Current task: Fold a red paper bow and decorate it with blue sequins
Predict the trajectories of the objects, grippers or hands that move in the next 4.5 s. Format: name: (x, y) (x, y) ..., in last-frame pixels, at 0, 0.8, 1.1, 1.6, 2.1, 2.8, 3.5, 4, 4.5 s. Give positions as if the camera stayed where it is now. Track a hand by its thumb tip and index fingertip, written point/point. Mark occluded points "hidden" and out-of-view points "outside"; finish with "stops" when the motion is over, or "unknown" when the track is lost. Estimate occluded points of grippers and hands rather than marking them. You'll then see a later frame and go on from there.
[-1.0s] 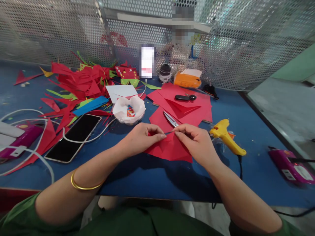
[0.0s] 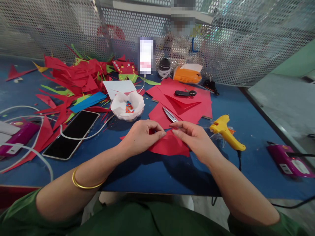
red folded paper bow: (168, 144) (168, 142) (167, 145) (168, 145) (166, 139) (166, 130) (165, 134) (164, 134) (160, 142)
left hand: (164, 132)/(163, 138) (164, 132)/(163, 138) (164, 134)/(164, 138) (165, 133)/(165, 138) (145, 107)/(144, 121) (169, 121)/(168, 121) (167, 123)/(165, 122) (169, 126)/(167, 126) (169, 136)/(161, 136)
right hand: (172, 131)/(170, 127) (173, 129)/(172, 126) (167, 138)/(169, 131) (170, 133)/(172, 130) (176, 129)/(177, 123) (177, 124)/(179, 121) (175, 128)/(175, 120) (181, 122)/(182, 132) (182, 122)/(179, 121)

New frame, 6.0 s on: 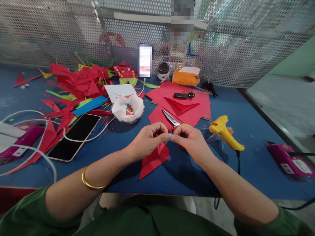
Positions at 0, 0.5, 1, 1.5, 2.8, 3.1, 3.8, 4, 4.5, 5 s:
red folded paper bow: (156, 152) (156, 140) (154, 141) (157, 139) (150, 130) (151, 130) (151, 130) (150, 130) (146, 127) (146, 126)
yellow hot glue gun: (223, 131) (223, 131) (223, 131) (223, 131) (236, 128) (217, 138) (226, 132) (224, 134) (187, 127) (183, 130)
left hand: (174, 133)/(167, 138) (153, 127)/(150, 128) (160, 123)/(154, 118) (167, 131)/(166, 130) (160, 123)/(156, 121) (161, 124)/(156, 121) (162, 124)/(156, 122) (161, 123)/(156, 122) (156, 119)/(152, 118) (155, 119)/(151, 118)
right hand: (166, 136)/(176, 139) (170, 130)/(167, 127) (170, 130)/(168, 131) (173, 130)/(167, 131) (228, 136)/(235, 135) (214, 147)/(224, 147) (230, 139)/(232, 141) (222, 141)/(226, 139) (183, 139)/(177, 134) (179, 140)/(177, 138)

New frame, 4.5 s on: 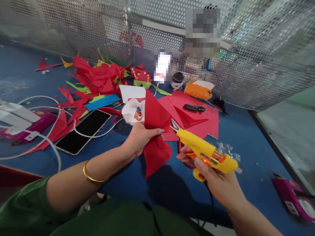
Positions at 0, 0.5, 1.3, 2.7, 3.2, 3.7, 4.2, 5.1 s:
yellow hot glue gun: (205, 152) (196, 150) (189, 153) (189, 152) (189, 153) (192, 151) (206, 148) (230, 150)
left hand: (167, 130)/(163, 127) (165, 129)/(161, 126) (166, 130)/(163, 125) (166, 130)/(163, 125) (166, 129)/(162, 124) (166, 130)/(163, 125) (166, 130)/(162, 125) (171, 136)/(166, 131)
right hand: (193, 159)/(187, 151) (186, 156)/(184, 153) (180, 157)/(182, 156) (181, 156)/(182, 155) (181, 157)/(182, 156) (183, 155)/(186, 156) (200, 150)/(194, 156) (229, 156)/(231, 154)

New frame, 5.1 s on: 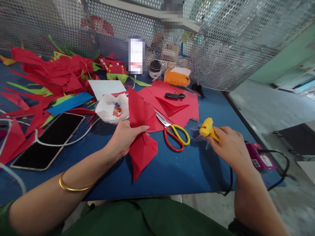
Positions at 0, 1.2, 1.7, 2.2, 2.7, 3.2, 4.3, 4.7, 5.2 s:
red folded paper bow: (141, 134) (151, 139) (151, 141) (152, 140) (151, 139) (151, 139) (152, 138) stops
left hand: (153, 128)/(148, 124) (162, 138)/(161, 138) (161, 144)/(160, 147) (161, 145)/(159, 148) (162, 142)/(159, 148) (161, 142)/(159, 146) (162, 140)/(158, 142) (163, 143)/(159, 149) (163, 143)/(159, 149)
right hand: (209, 136)/(211, 133) (164, 133)/(168, 123) (159, 134)/(162, 127) (160, 133)/(163, 126) (163, 131)/(167, 124) (164, 131)/(166, 125) (164, 132)/(169, 125) (162, 133)/(164, 126) (163, 133)/(165, 125)

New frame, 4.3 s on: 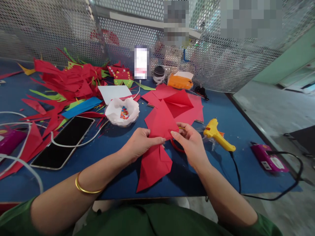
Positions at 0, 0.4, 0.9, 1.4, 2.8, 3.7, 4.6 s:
left hand: (168, 140)/(164, 143) (170, 144)/(165, 149) (169, 144)/(166, 149) (168, 141)/(164, 146) (169, 144)/(164, 150) (168, 141)/(165, 146) (166, 135)/(165, 133)
right hand: (170, 133)/(174, 126) (168, 134)/(169, 127) (169, 133)/(171, 126) (168, 133)/(170, 127) (169, 134)/(170, 129) (175, 128)/(176, 124) (162, 142)/(165, 133)

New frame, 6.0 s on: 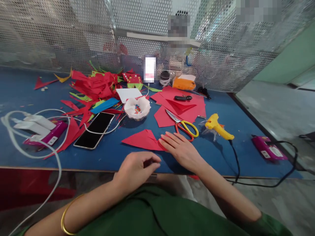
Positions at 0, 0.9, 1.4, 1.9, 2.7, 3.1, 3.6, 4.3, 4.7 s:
red folded paper bow: (155, 143) (158, 137) (158, 137) (158, 135) (163, 135) stops
scissors with red and yellow handles: (181, 125) (180, 124) (179, 117) stops
left hand: (159, 159)/(162, 158) (155, 147)/(159, 148) (156, 142)/(159, 143) (157, 143)/(158, 144) (162, 143)/(163, 143) (161, 139)/(162, 142) (162, 139)/(162, 142) stops
right hand: (169, 149)/(159, 141) (188, 134)/(190, 132) (187, 125)/(188, 123) (168, 142)/(166, 143) (170, 143)/(167, 142) (170, 141)/(169, 142) (170, 140)/(170, 142) stops

